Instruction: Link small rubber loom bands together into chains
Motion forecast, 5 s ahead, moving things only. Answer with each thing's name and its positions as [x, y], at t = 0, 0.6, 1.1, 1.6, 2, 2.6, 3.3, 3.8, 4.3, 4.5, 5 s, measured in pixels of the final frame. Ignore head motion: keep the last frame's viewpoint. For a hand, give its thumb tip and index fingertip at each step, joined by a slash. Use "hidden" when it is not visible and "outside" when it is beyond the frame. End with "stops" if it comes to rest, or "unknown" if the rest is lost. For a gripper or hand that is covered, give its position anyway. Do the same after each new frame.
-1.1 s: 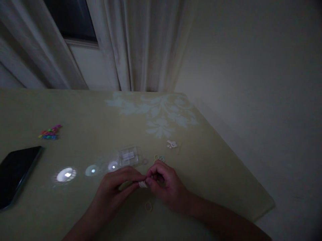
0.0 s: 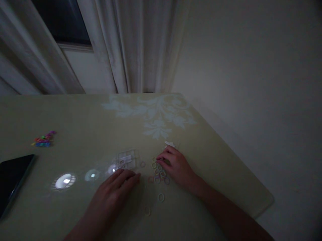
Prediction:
bunch of yellow loom bands: [154, 163] [156, 166] [146, 179] [144, 176] [140, 175] [136, 174] [136, 175] [138, 174] [145, 180] [137, 175] [138, 173]
left hand: [126, 183]/[140, 176] [143, 184]/[150, 182] [141, 181]/[146, 176] [147, 178]/[147, 181] [145, 176]/[143, 179] [141, 176]/[139, 177] [139, 176]/[138, 178] [140, 177]/[140, 177] [149, 183]/[149, 185] [143, 177]/[140, 179] [142, 178]/[141, 176]
right hand: [157, 161]/[156, 160] [155, 165]/[157, 166] [147, 181]/[151, 181] [151, 178]/[151, 177] [154, 168]/[154, 167] [162, 170]/[161, 168] [163, 164]/[162, 163] [162, 177]/[162, 176] [150, 181]/[150, 179] [147, 193]/[149, 187] [146, 209]/[149, 202]

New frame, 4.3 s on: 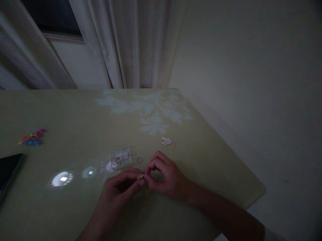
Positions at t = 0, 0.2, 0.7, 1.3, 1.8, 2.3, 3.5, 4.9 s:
bunch of yellow loom bands: [141, 177] [133, 171] [134, 170] [140, 177] [137, 174] [138, 174] [141, 176] [144, 182]
yellow loom band: [144, 205] [144, 205] [145, 203] [141, 177] hidden hidden hidden hidden
left hand: [146, 179]/[145, 181] [139, 173]/[136, 175] [138, 174]/[137, 172] [145, 180]/[144, 181] [141, 177]/[140, 178] [141, 175]/[141, 180] [144, 179]/[146, 182] [149, 186]/[149, 192]
right hand: [146, 177]/[146, 175] [144, 189]/[145, 183] [143, 204]/[146, 197] [148, 176]/[148, 174] [166, 170]/[165, 169] [167, 170]/[165, 167] [165, 172]/[165, 170] [150, 184]/[142, 179]

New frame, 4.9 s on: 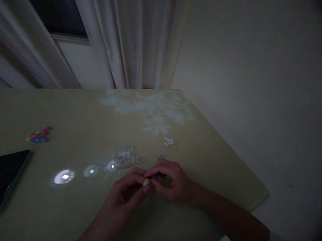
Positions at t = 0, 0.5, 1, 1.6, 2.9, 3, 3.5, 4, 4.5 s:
bunch of yellow loom bands: [146, 182] [138, 175] [129, 157] [129, 157] [130, 157] [130, 157] [129, 158] hidden hidden
purple loom band: [142, 160] [142, 160] [142, 160] [142, 160] [142, 160] [142, 160] [142, 160] [149, 163] [151, 162]
left hand: [151, 186]/[151, 192] [140, 178]/[140, 182] [124, 162]/[129, 160] [124, 160]/[128, 159] [124, 159]/[128, 158] [121, 160]/[128, 158] [128, 158]/[128, 162] [124, 159]/[130, 158] [122, 161]/[127, 158]
right hand: [152, 184]/[145, 179] [152, 177]/[147, 174] [154, 173]/[149, 173] [155, 172]/[150, 172] [156, 172]/[150, 172] [156, 171]/[150, 171] [147, 167]/[142, 161] [149, 163]/[149, 163] [160, 160]/[158, 161]

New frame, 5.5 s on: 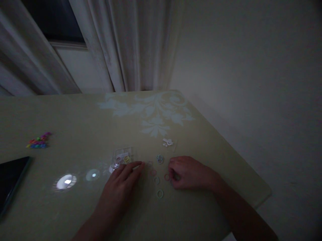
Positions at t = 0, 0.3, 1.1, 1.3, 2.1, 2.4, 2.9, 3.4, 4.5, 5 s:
bunch of purple loom bands: [171, 175] [165, 156] [163, 157] [163, 157] [155, 170] [150, 173] [136, 169] [140, 170] [137, 167] [135, 158]
left hand: [132, 177]/[144, 167] [132, 179]/[144, 176] [138, 175]/[141, 178] [138, 177]/[139, 180] [137, 174]/[140, 178] [146, 172]/[146, 171] [140, 171]/[137, 167] [142, 170]/[139, 166] [138, 172]/[136, 160] [136, 163]/[137, 157]
right hand: [175, 180]/[174, 179] [165, 158]/[165, 158] [163, 158]/[162, 158] [163, 159]/[162, 158] [154, 171]/[154, 171] [152, 174]/[152, 172] [153, 169]/[150, 167] [153, 170]/[153, 170] [158, 174]/[159, 172] [134, 161]/[136, 159]

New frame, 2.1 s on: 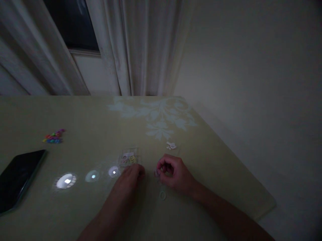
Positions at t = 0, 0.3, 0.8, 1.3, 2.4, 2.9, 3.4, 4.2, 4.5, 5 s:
bunch of purple loom bands: [158, 171] [153, 174] [140, 169] [144, 170] [142, 167] [139, 158] hidden hidden [125, 149] [125, 149]
left hand: [141, 174]/[143, 178] [150, 172]/[150, 172] [144, 171]/[141, 167] [147, 169]/[143, 166] [143, 170]/[141, 160] [141, 163]/[142, 157] [128, 138]/[126, 135] [131, 149]/[129, 145] [139, 173]/[135, 171] [139, 169]/[137, 164]
right hand: [158, 173]/[158, 172] [155, 175]/[156, 173] [156, 171]/[154, 169] [156, 172]/[156, 172] [161, 176]/[161, 174] [139, 161]/[141, 159] [156, 145]/[154, 143] [155, 156]/[158, 156] [153, 171]/[157, 169] [163, 147]/[164, 144]

